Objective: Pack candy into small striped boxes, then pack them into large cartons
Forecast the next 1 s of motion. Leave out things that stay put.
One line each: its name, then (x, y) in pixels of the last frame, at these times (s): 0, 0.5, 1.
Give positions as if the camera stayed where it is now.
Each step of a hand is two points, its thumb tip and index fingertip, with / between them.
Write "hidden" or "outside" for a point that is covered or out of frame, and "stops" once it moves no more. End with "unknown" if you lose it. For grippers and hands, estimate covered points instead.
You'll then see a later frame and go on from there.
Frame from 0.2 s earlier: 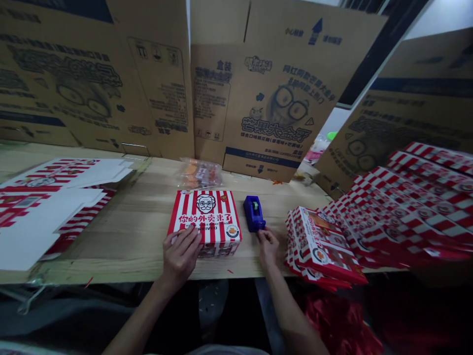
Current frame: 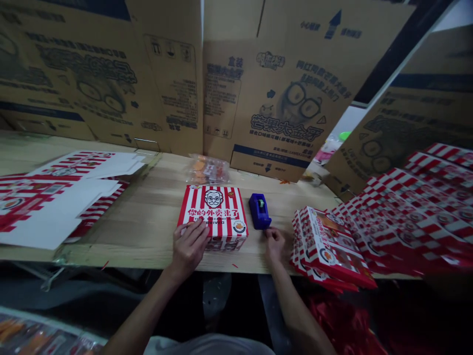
right hand: (268, 230)/(267, 235) (213, 237)/(216, 241) (214, 234)/(211, 228)

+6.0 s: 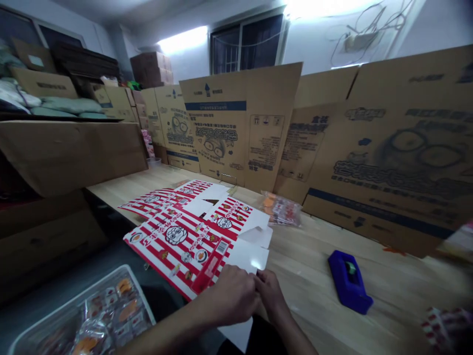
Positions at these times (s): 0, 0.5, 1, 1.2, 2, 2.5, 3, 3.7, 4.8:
striped folding box with white flaps: (203, 240) (361, 288) (345, 312) (313, 311) (313, 286) (302, 286) (294, 290) (301, 295) (299, 293)
left hand: (256, 294)/(248, 290) (266, 242)/(262, 222) (264, 268)/(268, 277) (228, 226)/(222, 216) (308, 214)/(293, 221) (288, 205)/(282, 212) unknown

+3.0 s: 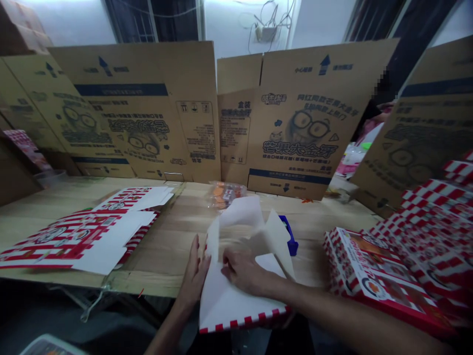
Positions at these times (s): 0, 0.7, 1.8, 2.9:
striped folding box with white flaps: (244, 268) (250, 269) (247, 270) (250, 282)
right hand: (226, 268)/(225, 264) (294, 246)/(294, 233) (255, 196)/(249, 200) (241, 250)/(241, 221)

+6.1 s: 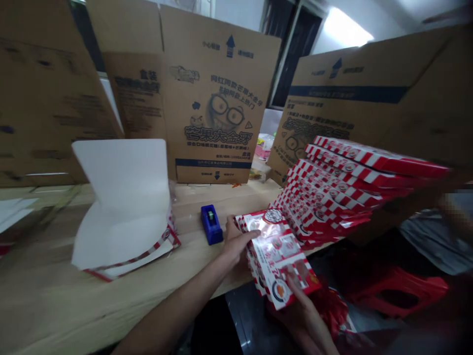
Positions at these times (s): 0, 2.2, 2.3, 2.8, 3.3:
striped folding box with white flaps: (129, 232) (129, 232) (129, 232) (129, 232) (127, 245)
stack of striped candy packs: (275, 256) (101, 316) (100, 317) (79, 344) (39, 211)
left hand: (261, 231)/(242, 218) (119, 338)/(112, 270) (119, 337)/(112, 270) outside/(95, 282) (87, 253)/(80, 249)
right hand: (288, 275)/(280, 270) (165, 318)/(151, 257) (166, 318)/(151, 257) (173, 314)/(150, 262) (120, 224)/(121, 166)

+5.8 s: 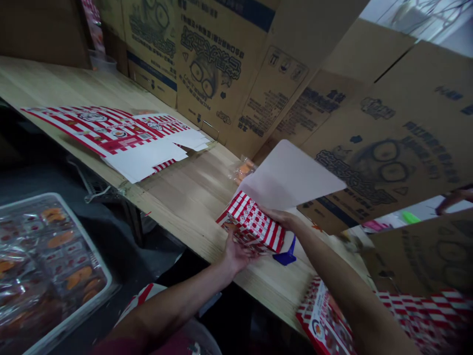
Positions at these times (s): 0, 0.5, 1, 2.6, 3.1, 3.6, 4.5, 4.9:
stack of striped candy packs: hidden hidden outside outside hidden outside (181, 206) (181, 204)
left hand: (231, 227)/(252, 236) (233, 231)/(250, 243) (232, 236)/(243, 245) outside outside (257, 306)/(256, 305) (153, 218)/(162, 198) (157, 209)/(162, 193)
right hand: (258, 204)/(251, 215) (243, 200)/(247, 199) (249, 193)/(250, 197) unknown

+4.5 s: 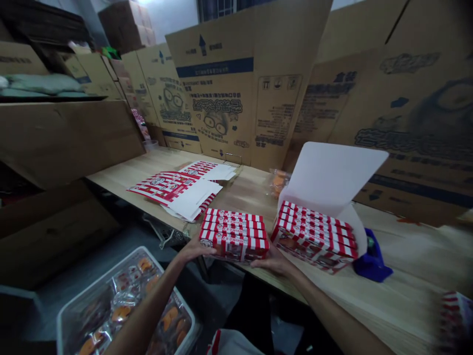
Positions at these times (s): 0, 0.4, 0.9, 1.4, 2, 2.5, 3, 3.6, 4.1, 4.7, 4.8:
stack of striped candy packs: (234, 235) (234, 232) (232, 231) (233, 230) (231, 228) (335, 168) (335, 188) (323, 201) stops
left hand: (217, 251)/(217, 232) (217, 242)/(216, 227) (216, 242)/(217, 228) (218, 240)/(217, 220) (219, 236)/(213, 216) (284, 235)/(277, 213) (337, 239)/(314, 221) (336, 250)/(317, 222) (338, 245)/(318, 230) (332, 246)/(317, 229) (333, 246)/(317, 229)
right hand: (253, 264)/(254, 227) (250, 258)/(258, 221) (246, 267)/(244, 221) (242, 245)/(231, 209) (244, 245)/(236, 209) (351, 206)/(375, 141) (349, 199)/(342, 164) (337, 199)/(320, 178) (337, 201)/(322, 177) (336, 207)/(326, 178) (337, 209)/(327, 179)

